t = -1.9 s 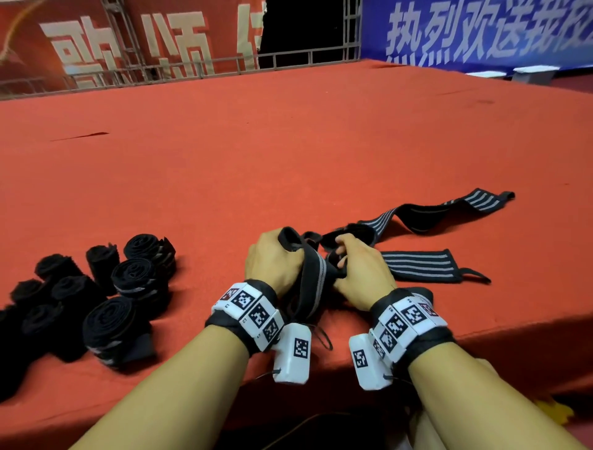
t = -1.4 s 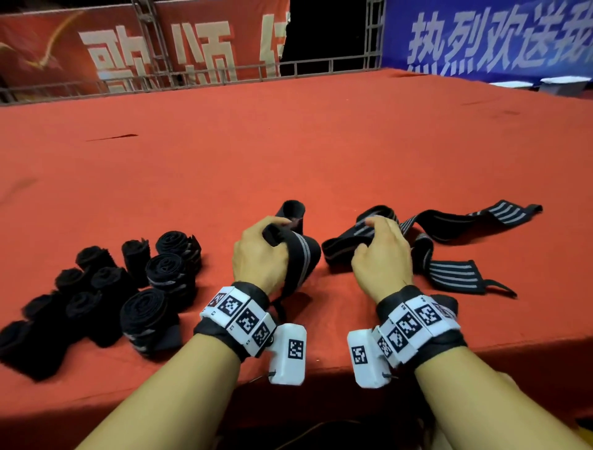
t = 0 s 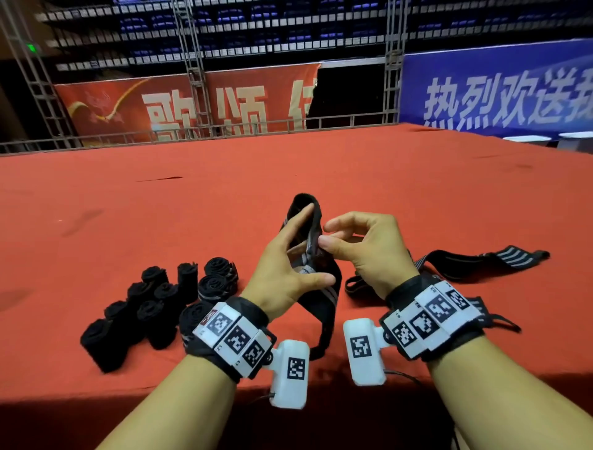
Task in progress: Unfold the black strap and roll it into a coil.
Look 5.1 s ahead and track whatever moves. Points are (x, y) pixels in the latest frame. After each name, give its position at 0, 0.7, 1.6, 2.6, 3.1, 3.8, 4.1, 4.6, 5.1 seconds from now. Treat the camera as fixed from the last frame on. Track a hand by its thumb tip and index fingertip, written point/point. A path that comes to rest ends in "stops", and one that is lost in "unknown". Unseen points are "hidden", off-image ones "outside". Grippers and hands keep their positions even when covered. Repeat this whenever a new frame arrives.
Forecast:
black strap with grey double stripe: (315, 269) (319, 290) (317, 293) (308, 290) (311, 307) (312, 313) (318, 325) (320, 332) (320, 332)
black strap with grey double stripe: (359, 288) (359, 288) (359, 288) (359, 288) (359, 288) (359, 288) (359, 288) (371, 272) (363, 287)
left hand: (328, 279)/(315, 209) (334, 245)/(334, 218) (320, 222)/(311, 205) (300, 265)/(304, 248) (310, 286)/(299, 266) (313, 292)/(301, 269) (326, 298)/(333, 286) (361, 300)/(357, 279) (333, 281)/(330, 285)
right hand: (319, 241)/(326, 232) (334, 209)/(333, 198) (320, 240)/(309, 232) (314, 267)/(316, 265) (315, 298)/(323, 280) (308, 301)/(320, 292) (331, 298)/(327, 284) (376, 299)/(376, 300) (359, 288)/(370, 304)

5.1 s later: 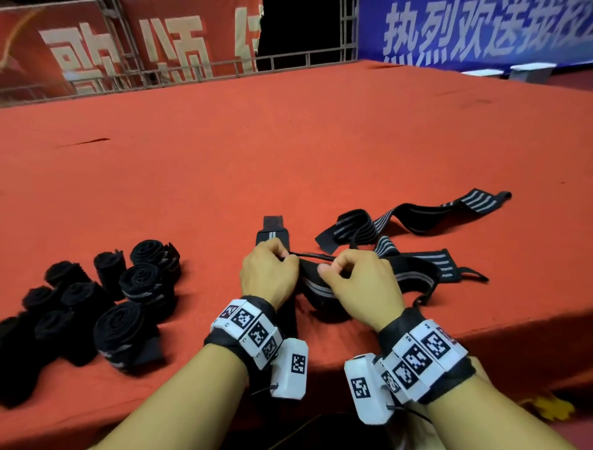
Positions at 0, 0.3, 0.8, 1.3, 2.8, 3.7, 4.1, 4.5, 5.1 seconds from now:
black strap with grey double stripe: (320, 283) (301, 288) (287, 301) (272, 310) outside (224, 275) (240, 239) (256, 233) (259, 242)
black strap with four grey stripes: (431, 264) (431, 264) (400, 264) (396, 262) hidden (376, 268) stops
left hand: (290, 256)/(287, 262) (257, 252)/(257, 254) (248, 257)/(248, 258) (238, 257)/(236, 257) (184, 188)/(194, 186) (236, 222)/(245, 217) (250, 219)/(257, 210) (261, 223)/(263, 218) (261, 234)/(254, 232)
right hand: (321, 264)/(334, 281) (342, 266)/(344, 281) (329, 266)/(337, 264) (331, 251)/(337, 258) (211, 200)/(218, 142) (266, 223)/(263, 228) (267, 224)/(270, 231) (277, 259)/(281, 252) (288, 252)/(286, 243)

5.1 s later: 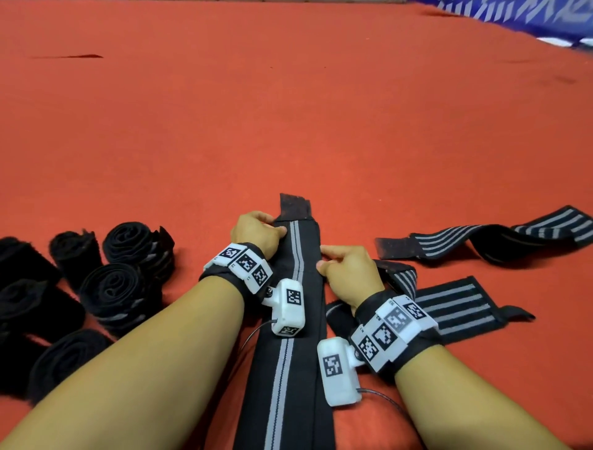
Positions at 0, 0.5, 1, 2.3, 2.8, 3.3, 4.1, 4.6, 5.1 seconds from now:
black strap with grey double stripe: (296, 274) (291, 325) (288, 351) (289, 371) (287, 347) (292, 354) (290, 364) (291, 369) (290, 378)
left hand: (284, 226)/(275, 221) (275, 287)/(262, 295) (269, 345)/(236, 348) (272, 384)/(278, 367) (279, 367)/(262, 344) (273, 379)/(270, 361) (269, 383)/(265, 381) (289, 400)/(273, 398) (276, 400)/(267, 408)
right hand: (319, 261)/(316, 247) (312, 282)/(327, 279) (301, 374)/(327, 357) (297, 417)/(312, 344) (305, 395)/(327, 346) (304, 383)/(302, 377) (296, 401)/(291, 377) (296, 396)/(293, 390) (299, 413)/(294, 395)

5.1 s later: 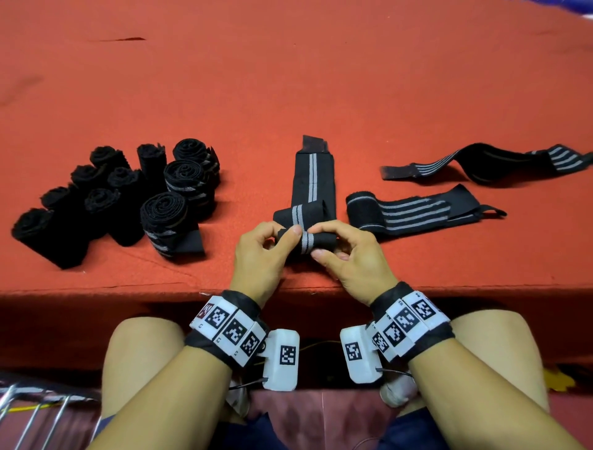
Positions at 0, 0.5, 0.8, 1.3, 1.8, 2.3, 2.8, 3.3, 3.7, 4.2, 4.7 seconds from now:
black strap with grey double stripe: (315, 186) (315, 186) (315, 186) (315, 186) (308, 213) (310, 212) (307, 209) (314, 199) stops
left hand: (298, 227)/(291, 246) (307, 242)/(303, 232) (309, 246)/(298, 230) (313, 248)/(306, 231) (313, 237)/(309, 227) (313, 229)/(308, 218) (313, 236)/(305, 217) (317, 241)/(314, 199) (318, 242)/(309, 216) (310, 218)/(312, 212) (305, 211)/(307, 220)
right hand: (313, 253)/(310, 235) (310, 254)/(315, 223) (314, 246)/(314, 229) (319, 241)/(318, 212) (322, 233)/(320, 221) (318, 236)/(317, 223) (318, 243)/(317, 221) (322, 220)/(322, 208) (323, 221)/(323, 208) (323, 218)/(325, 206) (314, 225)/(316, 206)

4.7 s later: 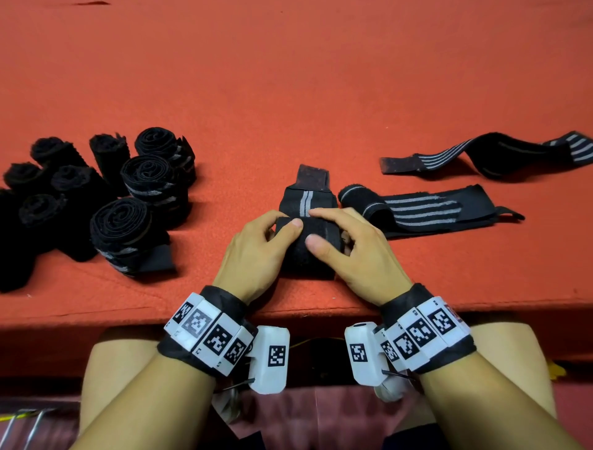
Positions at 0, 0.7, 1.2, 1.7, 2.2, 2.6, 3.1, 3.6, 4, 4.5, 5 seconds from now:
black strap with grey double stripe: (308, 234) (308, 236) (311, 246) (315, 246) (314, 245) (317, 245) (308, 239) (309, 243) (305, 240) (307, 238) (263, 205)
black strap with grey double stripe: (308, 234) (308, 236) (311, 245) (315, 245) (313, 245) (317, 244) (308, 239) (309, 242) (305, 239) (307, 238) (265, 205)
left hand: (297, 220)/(300, 228) (315, 248)/(305, 213) (302, 216)/(305, 234) (315, 238)/(302, 211) (299, 210)/(290, 247) (334, 281)/(305, 198) (307, 225)/(304, 219) (318, 253)/(301, 202) (310, 249)/(297, 222) (306, 239)/(291, 232) (288, 234)/(245, 202)
right hand: (309, 239)/(310, 212) (318, 221)/(321, 230) (319, 227)/(314, 215) (323, 225)/(320, 221) (311, 250)/(313, 220) (333, 214)/(337, 239) (308, 251)/(329, 190) (322, 235)/(321, 207) (302, 254)/(316, 208) (302, 250)/(320, 213) (290, 235)/(294, 208)

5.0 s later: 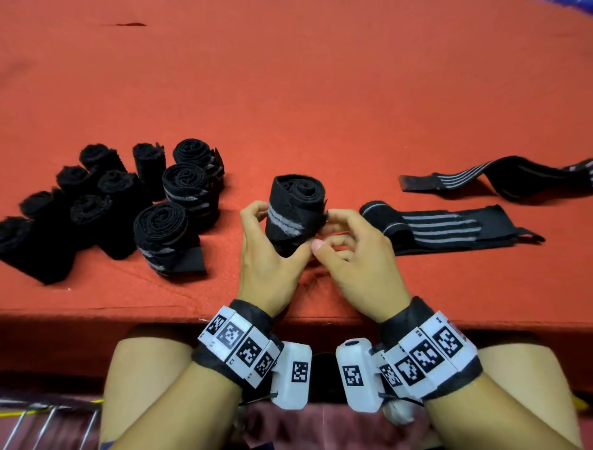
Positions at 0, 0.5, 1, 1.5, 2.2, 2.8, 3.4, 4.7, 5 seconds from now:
black strap with grey double stripe: (296, 213) (285, 210) (296, 209) (301, 209) (281, 171) (254, 154) (259, 158) stops
black strap with grey double stripe: (296, 213) (285, 210) (296, 209) (301, 209) (281, 171) (254, 154) (259, 158) stops
black strap with four grey stripes: (440, 229) (440, 229) (440, 229) (440, 229) (440, 229) (440, 229) (440, 229) (372, 236) (359, 242)
left hand: (314, 243)/(275, 211) (312, 233)/(270, 202) (314, 232)/(279, 201) (316, 232)/(290, 201) (286, 211)/(271, 165) (274, 186)/(259, 162) (367, 215)/(350, 182) (392, 236)/(386, 193) (387, 196)/(386, 169)
right hand: (316, 243)/(321, 218) (315, 219)/(326, 202) (314, 221)/(323, 196) (297, 222)/(309, 193) (288, 201)/(289, 159) (278, 180)/(262, 153) (362, 177)/(361, 161) (394, 194)/(401, 199) (377, 198)/(380, 174)

